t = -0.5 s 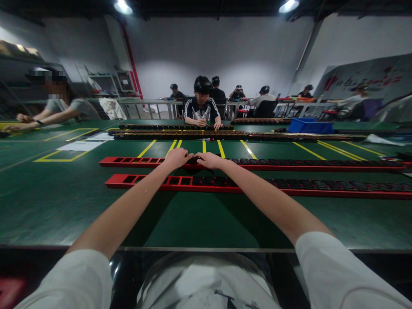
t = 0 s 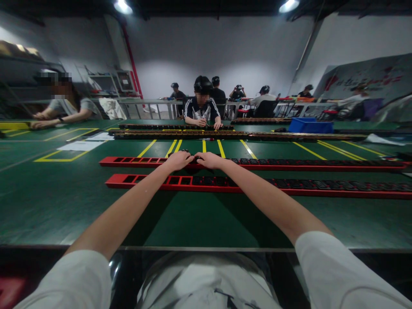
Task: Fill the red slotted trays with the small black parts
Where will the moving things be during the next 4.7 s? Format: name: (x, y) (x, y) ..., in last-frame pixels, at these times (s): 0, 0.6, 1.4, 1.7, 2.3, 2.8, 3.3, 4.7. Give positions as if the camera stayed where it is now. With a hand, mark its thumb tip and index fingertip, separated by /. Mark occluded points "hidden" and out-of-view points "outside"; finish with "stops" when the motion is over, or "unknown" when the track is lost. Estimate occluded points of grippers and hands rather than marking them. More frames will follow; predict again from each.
left hand: (194, 156)/(190, 161) (193, 157)/(191, 162) (190, 152)/(187, 156) (184, 152)/(180, 156) (183, 154)/(185, 148) (185, 154)/(184, 151) (185, 155)/(187, 153) (177, 155)/(175, 155)

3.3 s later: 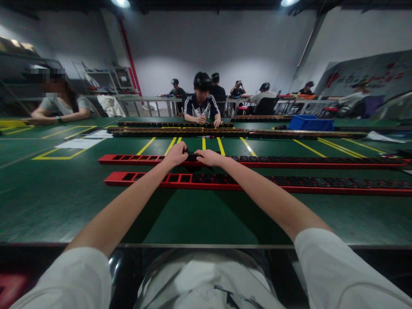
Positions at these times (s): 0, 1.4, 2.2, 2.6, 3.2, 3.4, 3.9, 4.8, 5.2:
left hand: (185, 153)/(186, 151) (177, 152)/(175, 153) (178, 154)/(180, 156) stops

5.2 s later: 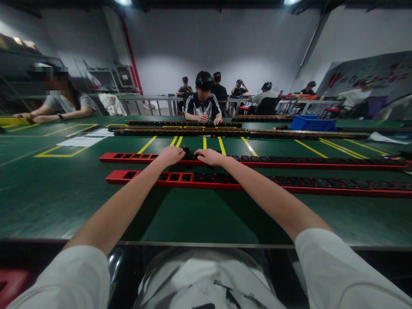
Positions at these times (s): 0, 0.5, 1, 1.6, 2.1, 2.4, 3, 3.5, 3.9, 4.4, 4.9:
left hand: (184, 152)/(180, 155) (185, 152)/(180, 156) (188, 152)/(181, 156) (188, 152)/(178, 156) (187, 151)/(181, 156) (187, 151)/(181, 156) (187, 151)/(181, 154) (185, 151)/(181, 156) (180, 144)/(183, 153) stops

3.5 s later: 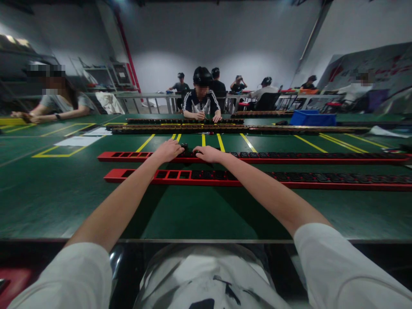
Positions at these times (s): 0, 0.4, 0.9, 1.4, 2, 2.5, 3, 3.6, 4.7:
small black part: (184, 147) (184, 148) (184, 148) (184, 148) (184, 148) (184, 148) (185, 148) (181, 152) (159, 145)
left hand: (184, 149)/(180, 154) (178, 142)/(182, 151) (179, 145)/(181, 150) (179, 144)/(179, 152) (171, 139)/(172, 145) (174, 149)/(173, 149) (185, 146)/(189, 147) (181, 143)/(185, 151) (162, 148)/(160, 140)

